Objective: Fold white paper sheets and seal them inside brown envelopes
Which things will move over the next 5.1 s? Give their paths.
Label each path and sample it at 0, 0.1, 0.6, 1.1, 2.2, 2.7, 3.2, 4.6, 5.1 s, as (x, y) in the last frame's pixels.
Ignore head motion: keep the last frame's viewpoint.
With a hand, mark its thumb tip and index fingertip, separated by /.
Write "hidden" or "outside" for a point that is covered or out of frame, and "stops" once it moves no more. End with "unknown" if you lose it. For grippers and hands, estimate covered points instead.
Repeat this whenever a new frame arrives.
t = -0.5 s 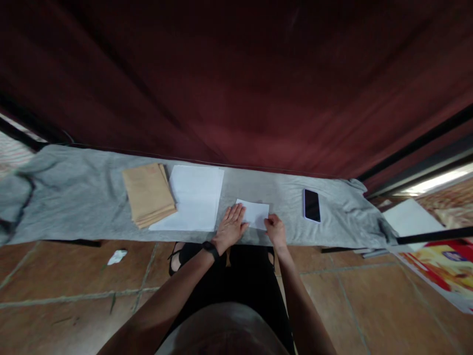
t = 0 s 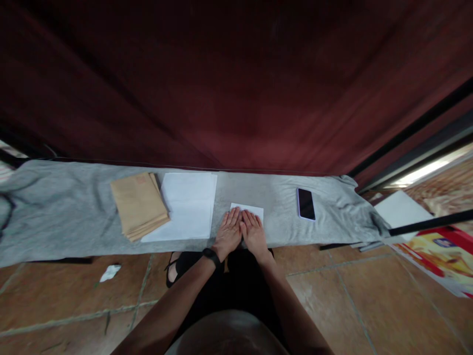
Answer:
left hand: (240, 226)/(243, 213) (240, 226)/(243, 213) (241, 227)/(237, 211) (241, 227)/(237, 211) (241, 228)/(243, 214) (240, 228)/(236, 212) (240, 228)/(237, 211) (240, 226)/(240, 211) (234, 221)/(233, 207)
right hand: (243, 224)/(242, 212) (242, 225)/(241, 213) (254, 224)/(256, 211) (253, 229)/(254, 217) (242, 226)/(242, 214) (251, 226)/(254, 213) (251, 226)/(255, 212) (244, 221)/(243, 209) (255, 218)/(258, 207)

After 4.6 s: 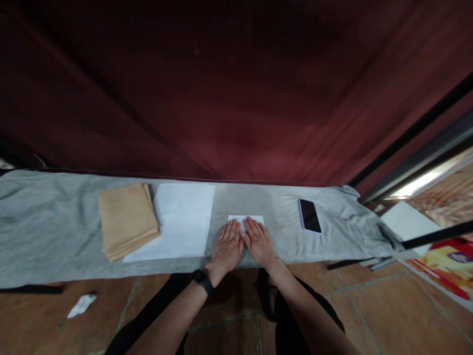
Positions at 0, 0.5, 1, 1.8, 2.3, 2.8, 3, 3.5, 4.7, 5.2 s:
left hand: (239, 242)/(240, 225) (233, 236)/(232, 221) (241, 249)/(241, 231) (233, 229)/(237, 228) (233, 221)/(233, 219) (230, 224)/(230, 215) (230, 224)/(230, 215) (231, 225)/(231, 218) (252, 231)/(246, 215) (243, 230)/(238, 215)
right hand: (244, 236)/(243, 222) (256, 232)/(258, 220) (251, 242)/(252, 225) (261, 229)/(253, 224) (261, 216)/(259, 219) (262, 219)/(264, 209) (255, 221)/(254, 211) (242, 232)/(242, 218) (254, 231)/(254, 217) (259, 229)/(262, 217)

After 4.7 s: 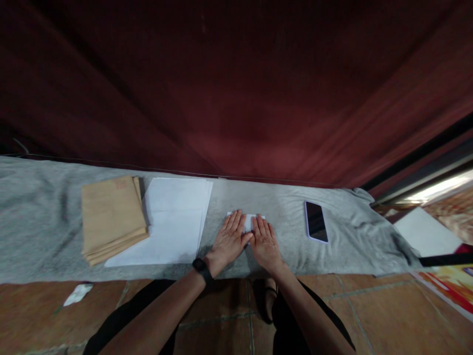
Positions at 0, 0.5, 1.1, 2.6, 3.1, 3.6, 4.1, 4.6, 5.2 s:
brown envelope: (112, 215) (112, 215) (112, 215) (112, 215) (112, 215) (108, 215) (108, 208) (155, 201) (184, 217)
left hand: (250, 235)/(245, 217) (241, 233)/(236, 216) (234, 233)/(236, 217) (233, 243)/(230, 225) (176, 218)/(162, 203) (112, 226)/(76, 219) (102, 221)/(75, 217) (159, 216)/(153, 213) (202, 224)/(194, 230)
right hand: (253, 235)/(254, 220) (258, 233)/(263, 219) (239, 237)/(242, 222) (240, 232)/(242, 218) (241, 231)/(243, 217) (241, 231)/(243, 218) (241, 230)/(243, 217) (240, 230)/(243, 217) (232, 228)/(229, 220)

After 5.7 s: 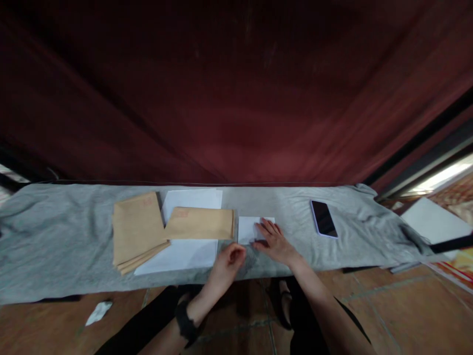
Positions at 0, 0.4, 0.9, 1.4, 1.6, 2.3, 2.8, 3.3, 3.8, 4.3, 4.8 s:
left hand: (244, 253)/(246, 250) (242, 249)/(252, 238) (245, 242)/(254, 237) (246, 227)/(245, 215) (254, 239)/(256, 225) (249, 256)/(249, 246) (218, 247)/(214, 212) (217, 247)/(213, 212) (217, 245)/(213, 214) (216, 244)/(214, 213) (217, 244)/(220, 208)
right hand: (256, 244)/(256, 226) (268, 248)/(259, 231) (270, 247)/(258, 232) (277, 221)/(280, 228) (275, 225)/(274, 228) (259, 244)/(259, 228) (234, 227)/(230, 220) (233, 223)/(228, 217) (231, 226)/(227, 218) (224, 221)/(224, 221) (227, 220)/(225, 213)

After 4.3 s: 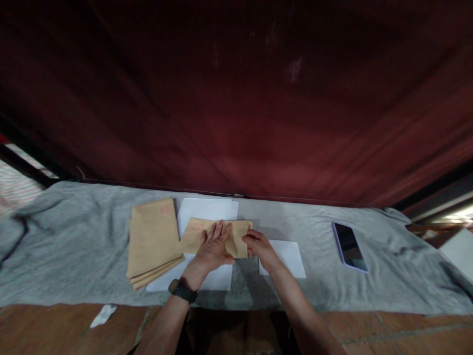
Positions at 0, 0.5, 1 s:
brown envelope: (217, 238) (226, 234) (242, 251)
left hand: (231, 262)/(229, 226) (233, 263)/(238, 223) (246, 278)/(253, 232)
right hand: (243, 239)/(242, 239) (248, 240)/(244, 230) (270, 251)/(263, 245)

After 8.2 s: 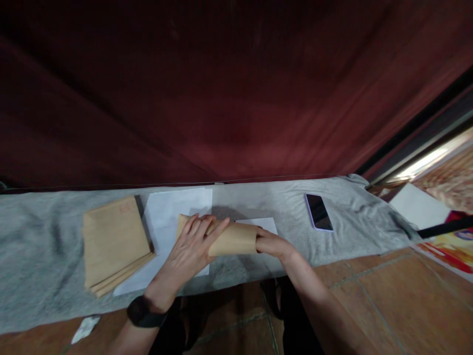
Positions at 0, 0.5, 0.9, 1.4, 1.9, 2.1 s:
brown envelope: (218, 237) (202, 234) (206, 236) stops
left hand: (213, 246)/(229, 220) (204, 246)/(211, 213) (208, 249)/(214, 214) (215, 250)/(221, 215) stops

